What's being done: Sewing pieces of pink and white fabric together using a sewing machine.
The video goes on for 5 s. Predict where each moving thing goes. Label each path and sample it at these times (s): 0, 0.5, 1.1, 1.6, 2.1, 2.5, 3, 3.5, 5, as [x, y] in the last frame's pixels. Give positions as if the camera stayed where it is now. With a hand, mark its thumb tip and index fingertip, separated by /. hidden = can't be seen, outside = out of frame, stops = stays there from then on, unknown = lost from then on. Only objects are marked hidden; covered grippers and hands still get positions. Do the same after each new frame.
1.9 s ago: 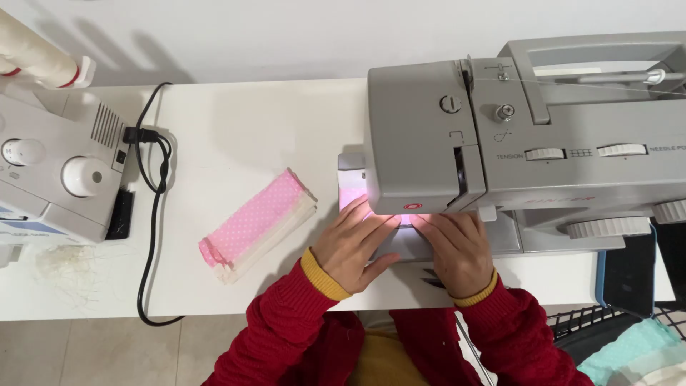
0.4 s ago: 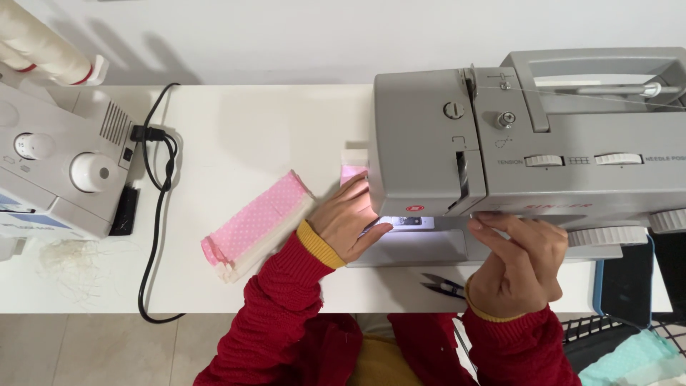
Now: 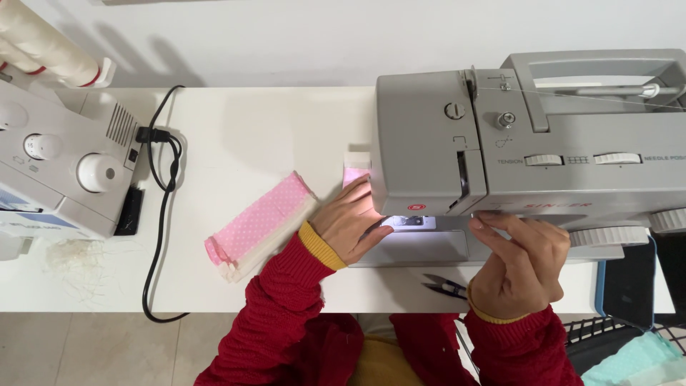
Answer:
folded pink and white fabric piece: [358, 176] [358, 178] [365, 181] [364, 175] [378, 214] [387, 228] [392, 238] [369, 256] [309, 303]
black thread snips: [448, 287] [448, 287] [448, 287] [448, 287] [448, 287] [448, 287] [454, 292] [404, 236] [334, 321]
left hand: [392, 230]/[390, 213] [391, 234]/[394, 215] [390, 239]/[375, 204] [396, 235]/[380, 194] [409, 286]/[404, 230] [368, 196]/[355, 179] [373, 203]/[369, 185] [351, 241]/[336, 228] [281, 307]/[275, 307]
right hand: [495, 226]/[478, 223] [500, 235]/[481, 218] [492, 217]/[489, 206] [490, 181]/[476, 169] [506, 159]/[477, 134] [466, 259]/[464, 246] [463, 297]/[459, 285] [399, 239]/[420, 231] [322, 340]/[321, 300]

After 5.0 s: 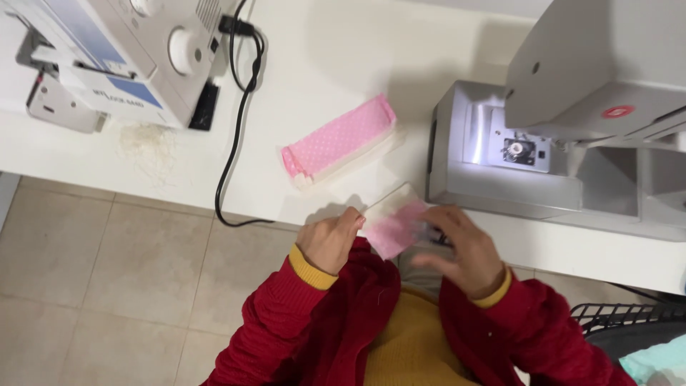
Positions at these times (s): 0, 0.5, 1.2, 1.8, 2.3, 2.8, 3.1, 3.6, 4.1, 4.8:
folded pink and white fabric piece: [393, 221] [395, 209] [397, 221] [403, 216] [483, 226] [509, 185] stops
black thread snips: [437, 236] [380, 216] [476, 240] [508, 239] [614, 240] [653, 212] stops
left hand: [359, 221]/[351, 222] [363, 236]/[361, 235] [185, 169]/[198, 158] [370, 234]/[387, 220] [499, 197]/[498, 189] [498, 118]/[492, 108] [493, 112]/[486, 111] [486, 97]/[489, 90] [490, 109]/[491, 105] [427, 50]/[431, 53]
right hand: [414, 255]/[423, 214] [377, 225]/[392, 211] [461, 246]/[467, 213] [478, 256]/[498, 224] [566, 231]/[581, 221] [541, 202]/[550, 176] [544, 200]/[549, 177] [543, 201]/[550, 177] [542, 203]/[550, 179] [544, 197]/[551, 175]

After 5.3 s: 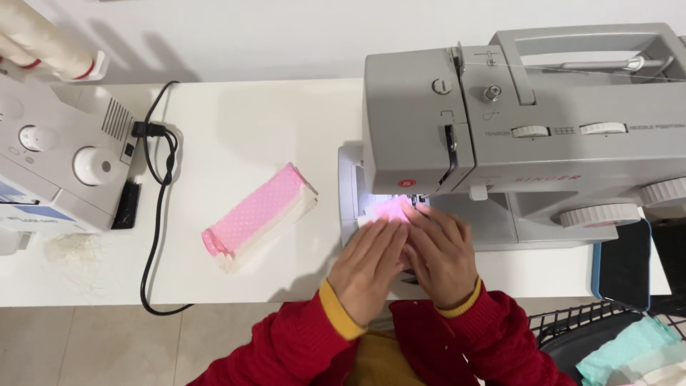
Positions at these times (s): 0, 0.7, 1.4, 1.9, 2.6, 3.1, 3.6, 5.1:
left hand: [398, 262]/[398, 228] [382, 206]/[364, 168] [384, 227]/[390, 198] [378, 215]/[388, 185] [375, 219]/[400, 194] [379, 220]/[404, 200] [379, 222]/[402, 210] [388, 255]/[387, 212]
right hand: [407, 239]/[407, 223] [412, 232]/[404, 213] [436, 208]/[425, 197] [459, 179]/[460, 161] [461, 227]/[450, 210] [493, 199]/[470, 190] [484, 192]/[468, 192] [423, 235]/[408, 215]

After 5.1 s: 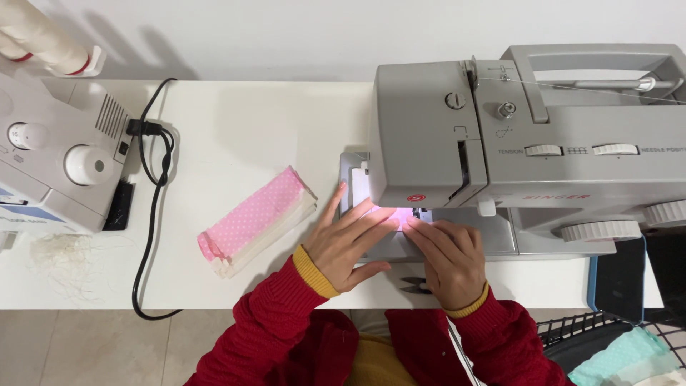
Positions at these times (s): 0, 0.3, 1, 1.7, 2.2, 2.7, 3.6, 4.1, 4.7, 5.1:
folded pink and white fabric piece: [386, 216] [386, 213] [379, 207] [361, 166] [361, 170] [362, 171] [364, 167] [371, 218] [368, 223] [347, 261]
black thread snips: [417, 285] [417, 285] [417, 285] [417, 285] [417, 285] [417, 285] [417, 285] [417, 285] [421, 311] [377, 266]
left hand: [392, 265]/[392, 221] [393, 260]/[390, 217] [393, 262]/[393, 214] [389, 241]/[387, 204] [390, 238]/[386, 201] [391, 244]/[393, 205] [395, 226]/[379, 179] [364, 226]/[361, 198] [339, 201]/[327, 212] [316, 255]/[307, 264]
right hand: [429, 245]/[414, 225] [431, 245]/[412, 220] [431, 241]/[410, 213] [503, 239]/[478, 213] [498, 234]/[474, 215] [500, 236]/[474, 215] [456, 182]/[454, 163] [481, 162]/[476, 137] [426, 295]/[424, 277] [405, 242]/[416, 230]

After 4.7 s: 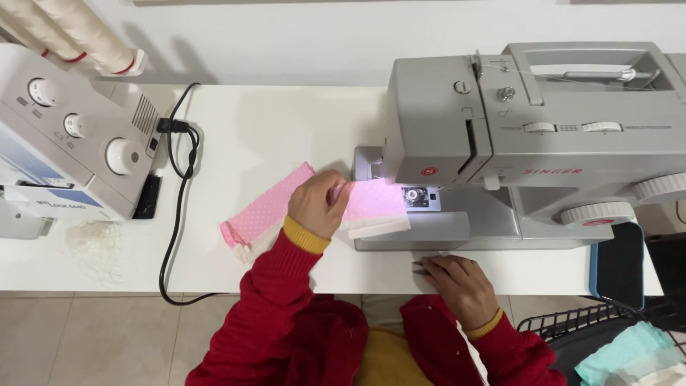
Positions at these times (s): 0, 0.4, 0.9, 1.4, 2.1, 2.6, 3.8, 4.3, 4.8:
folded pink and white fabric piece: [376, 208] [358, 241] [359, 236] [351, 276] [335, 276] [333, 265] [330, 267] [513, 313] hidden
black thread snips: [429, 267] [406, 219] [381, 204] [380, 264] [347, 308] [317, 289] [317, 296] hidden hidden
pink dotted fabric strip with white edge: [265, 212] [265, 212] [265, 212] [265, 212] [265, 212] [265, 212] [265, 212] [265, 212] [273, 200]
left hand: [350, 187]/[338, 197] [329, 235]/[320, 244] [331, 239]/[325, 242] [338, 272]/[336, 262] [298, 294]/[302, 299] [291, 308]/[293, 308] [216, 286]/[221, 282] [84, 258]/[73, 238] [290, 228]/[282, 204]
right hand: [432, 277]/[430, 260] [411, 224]/[422, 212] [388, 213]/[403, 210] [371, 270]/[367, 252] [354, 308]/[347, 284] [321, 295]/[334, 284] [322, 304]/[323, 275] [475, 381]/[462, 364] outside/[519, 367]

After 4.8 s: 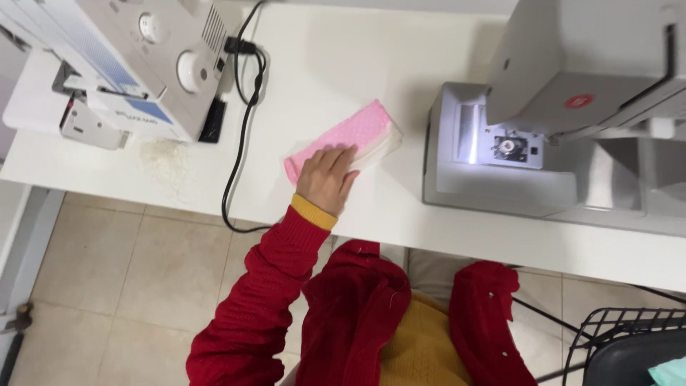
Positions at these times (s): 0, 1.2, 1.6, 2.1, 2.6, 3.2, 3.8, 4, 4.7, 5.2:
pink dotted fabric strip with white edge: [342, 143] [380, 236] [410, 232] [426, 255] [430, 259] [431, 252] [431, 260] [433, 262] [429, 261] [447, 267]
left hand: [357, 175]/[352, 148] [343, 229]/[345, 221] [398, 234]/[399, 216] [424, 257]/[422, 245] [426, 242]/[414, 235] [418, 250]/[413, 242] [416, 249]/[426, 234] [420, 255]/[425, 238] [410, 247]/[418, 238] [437, 251]/[447, 235]
right hand: [602, 377]/[598, 353] [433, 228]/[433, 217] [435, 223]/[441, 214] [446, 238]/[436, 229] [442, 243]/[435, 234] [434, 251]/[446, 208] [434, 246]/[443, 236] [436, 250]/[440, 242] [435, 248]/[441, 240] [456, 246]/[462, 238]

